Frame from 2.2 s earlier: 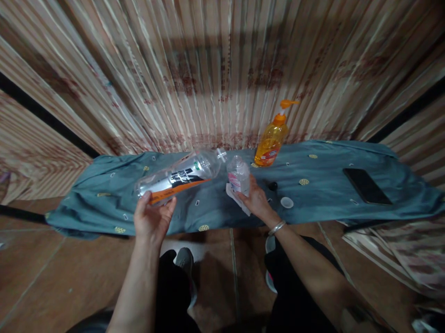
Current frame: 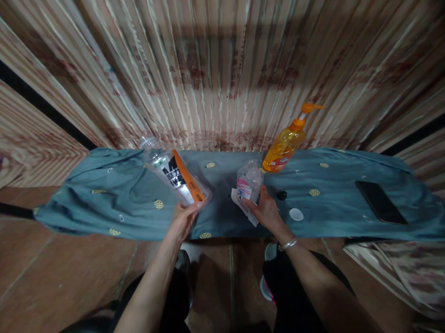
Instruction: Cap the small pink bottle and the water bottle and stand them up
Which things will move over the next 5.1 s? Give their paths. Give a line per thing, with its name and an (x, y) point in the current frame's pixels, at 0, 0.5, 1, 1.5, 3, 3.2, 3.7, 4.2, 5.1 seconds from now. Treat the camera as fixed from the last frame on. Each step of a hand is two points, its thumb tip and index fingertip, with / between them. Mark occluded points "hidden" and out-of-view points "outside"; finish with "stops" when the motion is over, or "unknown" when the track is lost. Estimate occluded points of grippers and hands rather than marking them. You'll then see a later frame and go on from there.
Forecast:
clear water bottle with orange label: (177, 174) (188, 178) (198, 181) stops
small clear bottle with pink label: (249, 183) (248, 184) (248, 184) (248, 183) (247, 180) (247, 178) (241, 177) (246, 181) (248, 181)
white tissue: (243, 206) (244, 207) (244, 207) (245, 207) (255, 214) stops
black bottle cap: (282, 195) (282, 195) (282, 195) (282, 195) (282, 195) (282, 195) (282, 195) (274, 200) (253, 159)
right hand: (244, 198)/(253, 184) (244, 198)/(251, 187) (244, 198)/(251, 187) (246, 199)/(252, 185) (279, 199)/(276, 188) (275, 196)/(275, 184) (248, 209)/(250, 193) (279, 204)/(270, 200) (251, 165)/(248, 159)

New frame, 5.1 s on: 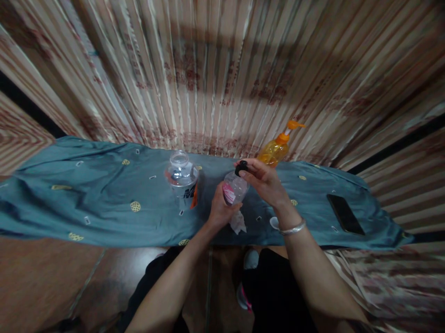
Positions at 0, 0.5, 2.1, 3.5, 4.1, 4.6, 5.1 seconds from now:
right hand: (239, 174)/(236, 167) (237, 176)/(244, 168) (234, 179)/(243, 156) (236, 178)/(247, 157) (235, 179)/(250, 154) (236, 176)/(247, 155) (236, 176)/(245, 158)

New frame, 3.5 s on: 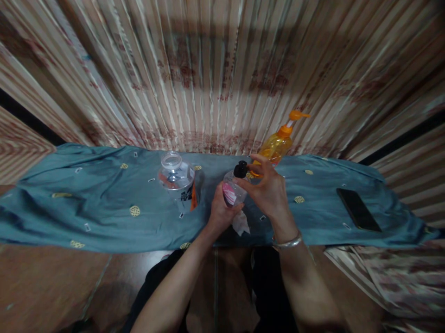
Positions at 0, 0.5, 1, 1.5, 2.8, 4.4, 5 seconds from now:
small clear bottle with pink label: (234, 190) (234, 190) (234, 190) (233, 190) (218, 191) (224, 192) (230, 196)
white tissue: (241, 224) (241, 224) (241, 224) (241, 224) hidden (244, 180) (247, 189)
black bottle cap: (241, 170) (241, 171) (241, 170) (241, 170) (219, 171) (224, 163) (234, 171)
left hand: (237, 193)/(231, 183) (238, 194)/(232, 183) (237, 194)/(231, 184) (237, 194)/(231, 184) (220, 196)/(214, 186) (226, 192)/(222, 184) (232, 199)/(229, 189)
right hand: (233, 178)/(245, 155) (232, 179)/(248, 152) (233, 176)/(245, 152) (233, 176)/(243, 156) (231, 215)/(221, 205) (251, 195)/(240, 182) (242, 183)/(233, 176)

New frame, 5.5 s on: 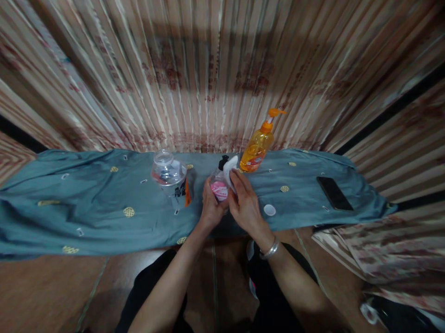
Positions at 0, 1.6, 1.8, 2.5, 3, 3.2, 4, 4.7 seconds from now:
small clear bottle with pink label: hidden (225, 192) (225, 192) (224, 192) (224, 195) (222, 193) (225, 196) (217, 182)
white tissue: (231, 170) (234, 207) (233, 215) (234, 219) (237, 194) (234, 212) (234, 218) (242, 219)
black bottle cap: hidden (226, 175) (226, 176) (222, 175) (225, 177) (220, 176) (225, 179) (209, 154)
right hand: (231, 191)/(225, 171) (232, 200)/(227, 186) (232, 206)/(224, 194) (231, 208)/(223, 195) (236, 204)/(230, 188) (228, 210)/(224, 195) (231, 211)/(224, 195) (238, 212)/(234, 210)

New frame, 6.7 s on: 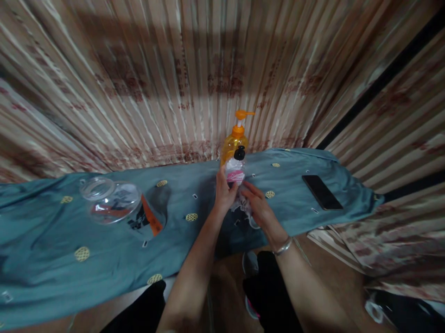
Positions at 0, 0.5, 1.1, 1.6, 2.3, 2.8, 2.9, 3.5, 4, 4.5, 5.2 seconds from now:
clear water bottle with orange label: (129, 209) (129, 209) (129, 209) (129, 209) (127, 217) (125, 222) (124, 224) (131, 226) (132, 229) stops
small clear bottle with pink label: (235, 172) (233, 175) (197, 188) stops
white tissue: (244, 206) (240, 209) (212, 222) (169, 229) (180, 233) (193, 234) stops
white bottle cap: (256, 224) (256, 224) (256, 224) (256, 224) (256, 224) (229, 221) (222, 220) (140, 210) (116, 212) (99, 226) (112, 225)
left hand: (237, 177)/(230, 167) (235, 181)/(228, 171) (201, 219)/(189, 189) (140, 229)/(59, 216) (144, 227)/(113, 209) (142, 232)/(111, 214) (140, 233)/(112, 215) (142, 242)/(113, 218) (143, 243)/(111, 220) (143, 245)/(114, 220) (145, 246)/(115, 221)
right hand: (241, 191)/(240, 182) (237, 194)/(238, 186) (212, 210)/(214, 202) (178, 217)/(182, 203) (185, 223)/(186, 213) (234, 227)/(237, 210) (244, 227)/(246, 213) (122, 234)/(134, 204) (116, 227)/(89, 219) (91, 243)/(86, 236) (103, 248)/(91, 217)

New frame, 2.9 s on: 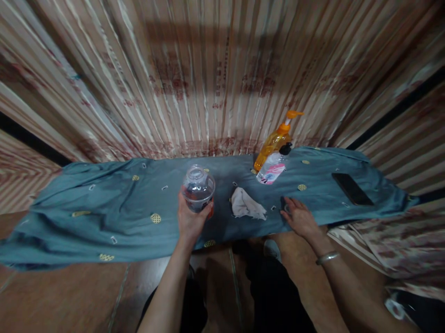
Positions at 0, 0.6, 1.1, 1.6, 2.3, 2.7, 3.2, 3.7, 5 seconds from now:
clear water bottle with orange label: (199, 192) (206, 194) (205, 196) (207, 198) (209, 198) (210, 198) (210, 199) (210, 199) (208, 195)
white tissue: (246, 204) (246, 204) (246, 204) (246, 204) (246, 204) (246, 204) (246, 204) (246, 204) (236, 201)
white bottle cap: (274, 198) (238, 176) (220, 176) (211, 184) (215, 186) (216, 186) (215, 187) (216, 188) (219, 179)
left hand: (210, 201)/(188, 186) (212, 207)/(193, 187) (211, 209)/(192, 188) (212, 210)/(196, 188) (213, 211)/(198, 188) (213, 211)/(199, 189) (214, 211)/(200, 189) (214, 211)/(200, 189) (213, 207)/(194, 187)
right hand: (282, 209)/(282, 198) (236, 188)/(233, 172) (224, 186)/(209, 178) (216, 192)/(209, 188) (217, 197)/(206, 178) (214, 198)/(211, 184) (215, 195)/(216, 184) (214, 195)/(217, 186) (235, 207)/(238, 188)

